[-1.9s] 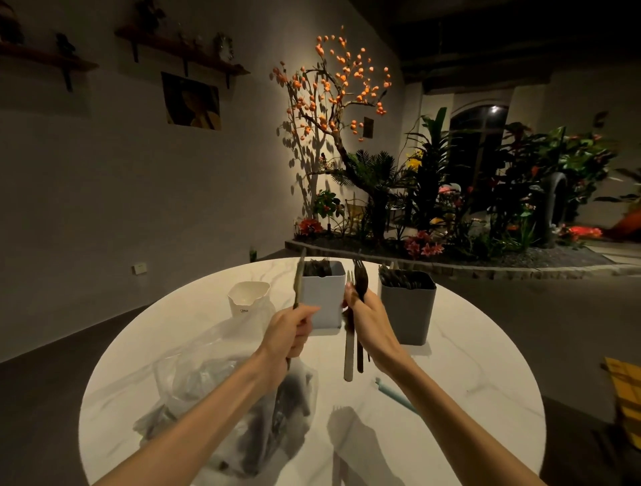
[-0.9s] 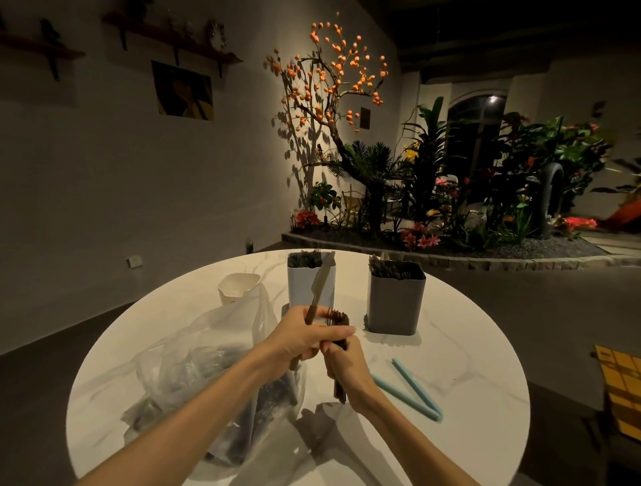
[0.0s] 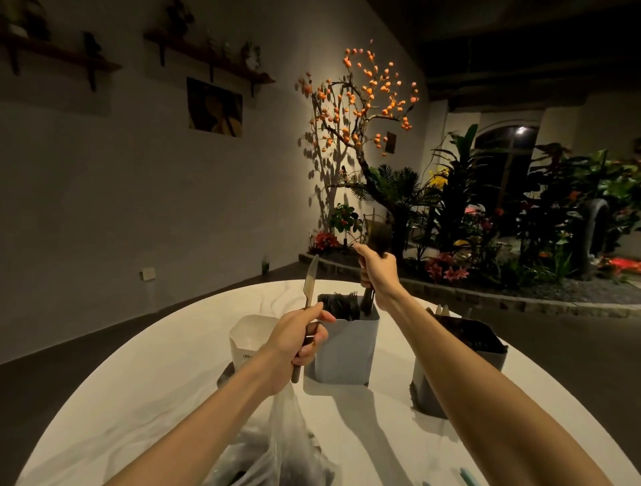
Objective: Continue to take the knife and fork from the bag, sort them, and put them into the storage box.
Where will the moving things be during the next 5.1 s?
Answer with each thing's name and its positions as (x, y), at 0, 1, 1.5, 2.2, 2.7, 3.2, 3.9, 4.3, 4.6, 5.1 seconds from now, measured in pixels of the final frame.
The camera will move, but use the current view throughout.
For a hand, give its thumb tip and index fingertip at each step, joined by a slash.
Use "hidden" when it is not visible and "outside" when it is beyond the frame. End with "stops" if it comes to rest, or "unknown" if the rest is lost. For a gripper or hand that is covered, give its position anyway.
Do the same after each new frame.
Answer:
translucent plastic bag: (255, 451) (255, 451) (255, 451) (255, 451) outside outside outside outside outside outside
dark plastic knife: (306, 316) (406, 266) (492, 295) hidden hidden hidden hidden hidden hidden hidden
left hand: (319, 305)/(332, 325) (411, 313)/(411, 306) (423, 339)/(429, 335) (318, 358)/(327, 359) outside outside/(227, 430) outside/(209, 415) outside/(212, 411) (155, 450)/(205, 400) (171, 395)/(196, 383)
right hand: (356, 246)/(362, 263) (408, 239)/(403, 239) (487, 278)/(485, 279) (367, 341)/(361, 336) outside outside/(285, 462) outside/(174, 469) outside (223, 481)/(205, 463) (258, 435)/(249, 429)

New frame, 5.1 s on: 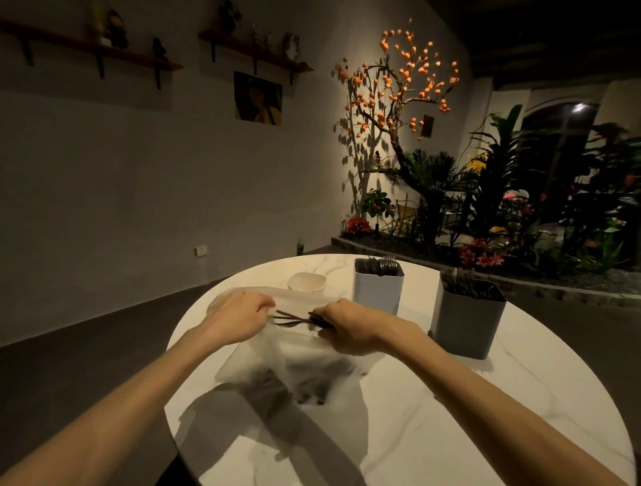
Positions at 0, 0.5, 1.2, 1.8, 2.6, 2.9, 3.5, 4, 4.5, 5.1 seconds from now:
translucent plastic bag: (295, 353) (362, 403) stops
bunch of dark forks: (312, 321) (357, 269) (406, 353) (419, 376) (448, 318) (457, 309) (415, 309) (453, 362) (467, 359) (476, 338)
small bunch of dark cutlery: hidden hidden (380, 304) (397, 350) (373, 340) (382, 346) (360, 317) (382, 323) (375, 334) (375, 353)
dark plastic knife: hidden hidden hidden hidden hidden hidden hidden hidden (384, 301) (406, 291)
left hand: (264, 305)/(276, 302) (298, 286)/(310, 278) (394, 293)/(412, 314) (404, 313)/(415, 338) (403, 286)/(394, 307) (423, 295)/(415, 311) (394, 291)/(388, 298) (383, 264)/(391, 280) (375, 276)/(394, 281) (389, 296)/(400, 307)
right hand: (321, 327)/(314, 326) (347, 255)/(334, 247) (385, 319)/(377, 318) (421, 322)/(393, 342) (513, 275)/(501, 286) (522, 284)/(519, 301) (426, 317)/(432, 280) (397, 322)/(406, 349) (420, 316)/(407, 335) (450, 288)/(443, 289)

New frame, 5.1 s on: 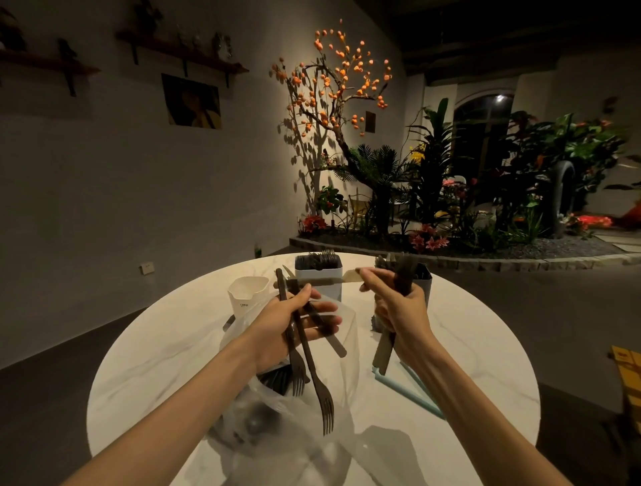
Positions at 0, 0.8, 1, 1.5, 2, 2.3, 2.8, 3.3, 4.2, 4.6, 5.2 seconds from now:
bunch of dark forks: (394, 316) (364, 329) (357, 333) (359, 337) (360, 338) (384, 319) (374, 337) (368, 351) (404, 329) (386, 308) (395, 302)
small bunch of dark cutlery: (303, 346) (302, 369) (307, 371) (305, 378) (311, 388) (310, 387) (322, 328) (318, 308) (320, 347) (323, 366) (323, 334)
dark plastic knife: (329, 281) (348, 334) (342, 341) (347, 341) (347, 351) (357, 338) (319, 262) (291, 243) (337, 312) (325, 317) (326, 289)
small clear plastic piece: hidden hidden hidden hidden hidden (323, 334) (302, 296) (280, 257) hidden hidden hidden
left hand: (313, 288)/(325, 297) (322, 312)/(339, 320) (323, 318)/(337, 327) (331, 328)/(336, 344) (351, 344)/(348, 355) (352, 353)/(352, 364) (327, 272)/(327, 279) (303, 251)/(306, 259) (320, 311)/(320, 317) (335, 319)/(339, 361) (333, 312)/(336, 330)
right hand: (366, 273)/(363, 274) (344, 287)/(334, 292) (337, 293)/(332, 302) (336, 303)/(328, 310) (345, 300)/(334, 310) (394, 275)/(378, 286) (352, 295)/(348, 316) (319, 325)/(328, 341) (363, 342)/(375, 342) (351, 330)/(359, 322) (359, 271)/(361, 287)

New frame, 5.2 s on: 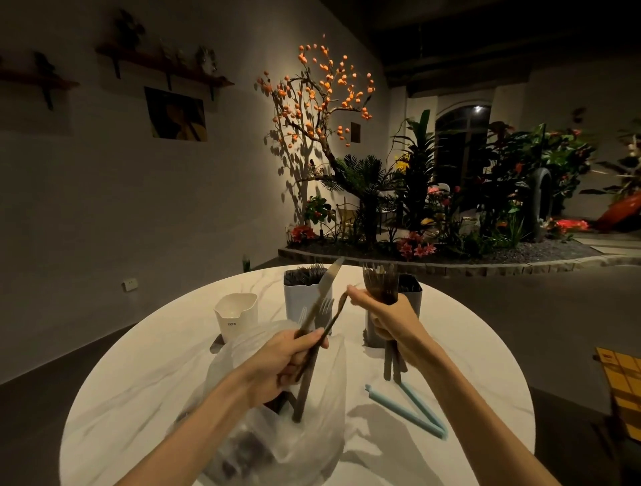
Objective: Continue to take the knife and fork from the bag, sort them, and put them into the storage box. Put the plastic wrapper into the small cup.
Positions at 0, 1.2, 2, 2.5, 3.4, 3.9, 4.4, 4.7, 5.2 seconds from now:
bunch of dark forks: (387, 319) (361, 387) (340, 255) (328, 244) hidden hidden hidden hidden hidden
dark plastic knife: (316, 309) (306, 324) (284, 270) (282, 279) (308, 270) (414, 245) hidden hidden hidden
small clear plastic piece: hidden hidden (275, 284) (272, 288) (281, 280) (339, 274) (350, 278) (303, 274) (243, 275)
left hand: (324, 332)/(327, 351) (338, 345)/(336, 340) (292, 283)/(302, 293) (284, 286)/(297, 297) (292, 277)/(311, 283) (350, 271)/(359, 286) (350, 286)/(361, 292) (297, 279)/(303, 279) (209, 282)/(213, 284)
right hand: (349, 289)/(352, 304) (328, 359)/(337, 380) (323, 227)/(331, 255) (314, 221)/(317, 241) (310, 232)/(304, 242) (415, 220)/(412, 226) (346, 250)/(346, 249) (302, 268)/(306, 272) (236, 284)/(242, 289)

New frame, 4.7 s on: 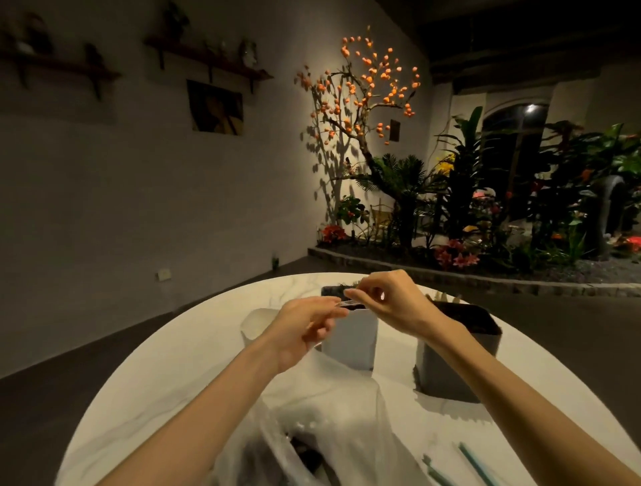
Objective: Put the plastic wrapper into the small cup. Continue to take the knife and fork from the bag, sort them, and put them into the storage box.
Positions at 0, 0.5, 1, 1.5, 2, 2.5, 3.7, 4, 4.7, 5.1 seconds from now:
translucent plastic bag: (306, 426) (306, 426) (306, 426) outside outside outside outside outside stops
small clear plastic piece: (348, 303) (272, 291) hidden hidden hidden hidden hidden hidden hidden hidden
bunch of mixed plastic cutlery: hidden hidden hidden hidden hidden hidden (241, 419) (279, 391) (327, 343) (362, 463)
left hand: (340, 308)/(346, 308) (232, 301)/(237, 304) (234, 323)/(240, 321) (262, 462)/(264, 461) outside/(231, 375) (223, 485)/(244, 381) (233, 438)/(259, 386) (236, 412)/(256, 362) (297, 279)/(311, 286) (383, 412)/(387, 435)
right hand: (347, 295)/(350, 299) (263, 301)/(270, 308) (266, 302)/(276, 309) (295, 471)/(294, 472) outside/(282, 442) outside/(250, 457) (243, 441)/(247, 431) (255, 389)/(260, 401) (324, 308)/(303, 314) (340, 432)/(331, 441)

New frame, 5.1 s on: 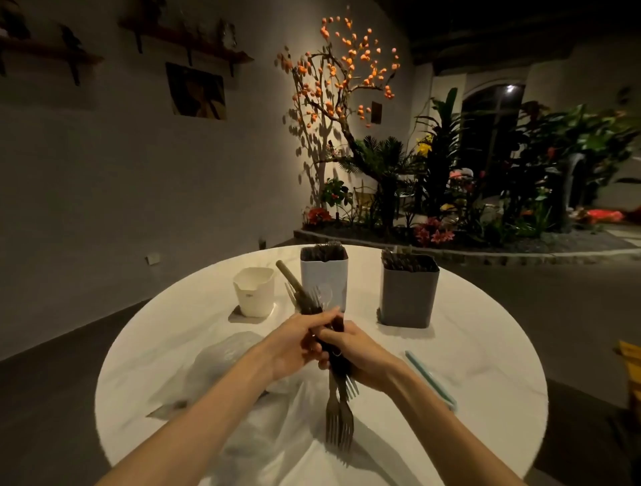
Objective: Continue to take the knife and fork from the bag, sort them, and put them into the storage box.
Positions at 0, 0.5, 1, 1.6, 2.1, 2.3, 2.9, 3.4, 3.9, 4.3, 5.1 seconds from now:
bunch of mixed plastic cutlery: (329, 346) (328, 350) (319, 350) (310, 346) (312, 348) (312, 350) (303, 332) (311, 339) (311, 348) (307, 351) (310, 355)
few dark forks: hidden hidden (355, 380) (364, 381) (345, 355) (355, 354) (333, 351) (346, 354) (357, 347) (342, 345) (367, 325)
left hand: (342, 311)/(346, 329) (332, 317)/(342, 332) (327, 323)/(330, 332) (317, 323)/(322, 326) (313, 312)/(327, 327) (324, 319)/(332, 323) (305, 309)/(327, 318) (311, 315)/(322, 323) (312, 311)/(320, 325) (313, 314)/(320, 315) (333, 320)/(344, 330)
right hand: (314, 328)/(308, 336) (326, 325)/(314, 332) (344, 317)/(324, 336) (339, 325)/(347, 353) (337, 305)/(323, 310) (347, 299)/(336, 310) (302, 350)/(309, 338) (311, 337)/(320, 338) (333, 307)/(328, 321) (307, 344)/(304, 314) (375, 287)/(360, 301)

